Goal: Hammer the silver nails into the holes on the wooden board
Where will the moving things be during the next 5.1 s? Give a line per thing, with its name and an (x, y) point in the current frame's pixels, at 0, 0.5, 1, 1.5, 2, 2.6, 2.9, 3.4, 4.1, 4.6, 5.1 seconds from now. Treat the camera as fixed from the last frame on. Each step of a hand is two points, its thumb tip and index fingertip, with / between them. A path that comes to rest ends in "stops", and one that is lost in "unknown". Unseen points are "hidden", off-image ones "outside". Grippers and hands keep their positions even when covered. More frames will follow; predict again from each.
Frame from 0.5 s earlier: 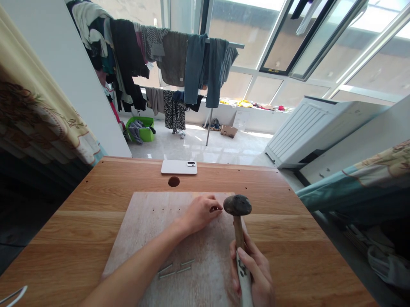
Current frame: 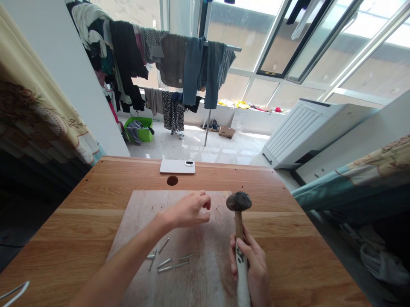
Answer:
hammer with wooden handle and white grip: (240, 242) (240, 246) (240, 247) (240, 246) (239, 245) (238, 244) (238, 243) (238, 243) (239, 243) (237, 242) (226, 240)
silver nail: (186, 258) (189, 261) (197, 239) (203, 222) (208, 208) (205, 205) (204, 204) (203, 201) (201, 210) (207, 208) (207, 204)
left hand: (208, 218)/(209, 214) (180, 258)/(181, 264) (197, 212)/(202, 215) (202, 207)/(208, 210) (206, 208)/(211, 210) (204, 206)/(204, 210) (204, 206)/(205, 204) (203, 200)/(204, 203) (201, 209)/(205, 211) (206, 207)/(212, 208) (205, 207)/(212, 203)
right hand: (237, 236)/(231, 233) (235, 238)/(229, 241) (236, 237)/(230, 241) (236, 237)/(229, 236) (235, 237)/(229, 233) (235, 237)/(229, 236) (235, 237)/(228, 237) (235, 238)/(228, 235) (236, 238)/(229, 236) (233, 236)/(227, 240) (224, 238)/(216, 229)

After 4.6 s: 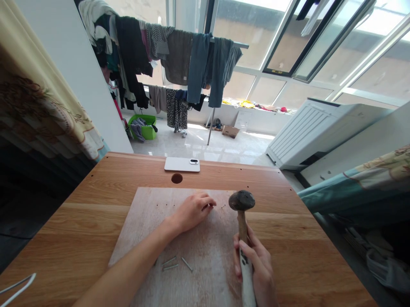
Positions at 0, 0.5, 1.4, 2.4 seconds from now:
hammer with wooden handle and white grip: (243, 242) (232, 240) (230, 244) (233, 247)
left hand: (210, 206)/(217, 207) (209, 206)/(216, 202) (209, 209)/(213, 202) (200, 208)/(204, 208)
right hand: (240, 236)/(232, 240) (230, 238)/(222, 228) (228, 239)/(223, 224) (229, 240)/(224, 230)

